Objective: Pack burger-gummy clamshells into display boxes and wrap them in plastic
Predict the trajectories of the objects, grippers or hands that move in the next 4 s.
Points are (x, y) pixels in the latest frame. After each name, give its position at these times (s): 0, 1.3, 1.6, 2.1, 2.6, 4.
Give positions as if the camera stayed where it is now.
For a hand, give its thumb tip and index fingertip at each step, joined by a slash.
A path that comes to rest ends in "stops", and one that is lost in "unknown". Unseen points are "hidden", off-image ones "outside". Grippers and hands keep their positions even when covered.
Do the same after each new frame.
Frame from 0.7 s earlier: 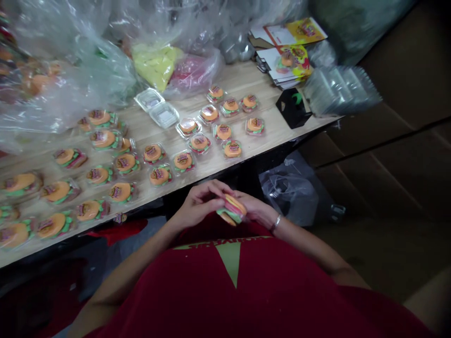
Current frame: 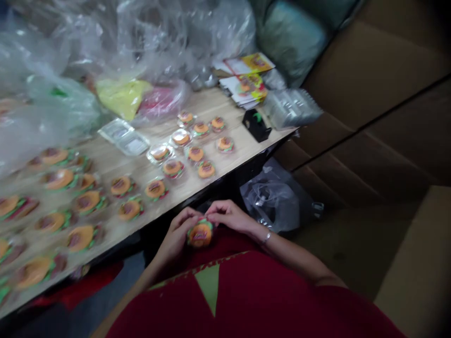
burger gummy in clear clamshell: (200, 234) (215, 219) (206, 213) (200, 224) (196, 228) (189, 233)
left hand: (200, 217)/(197, 221) (213, 203)/(212, 210) (202, 194)/(200, 204) (198, 203)/(197, 210) (192, 206)/(189, 212) (192, 216)/(189, 223)
right hand: (208, 220)/(207, 221) (266, 130)/(270, 137) (227, 170)/(229, 173) (202, 207)/(204, 202) (202, 208)/(205, 212) (197, 223)/(200, 222)

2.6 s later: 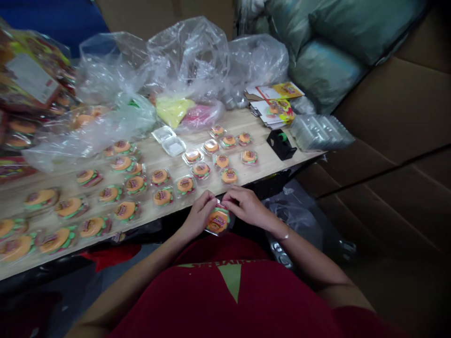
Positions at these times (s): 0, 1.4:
burger gummy in clear clamshell: (218, 221) (210, 225)
left hand: (218, 201)/(214, 206) (215, 211)/(210, 217)
right hand: (226, 204)/(228, 209) (218, 218)/(220, 219)

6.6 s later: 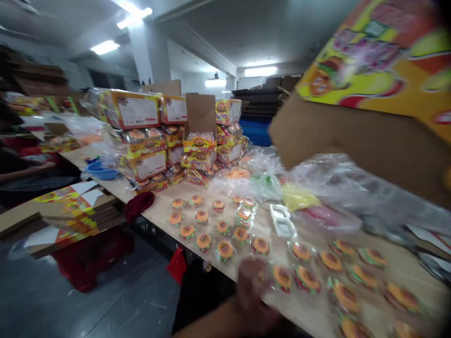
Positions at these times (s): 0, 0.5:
left hand: (223, 255)/(222, 237) (129, 252)/(123, 258)

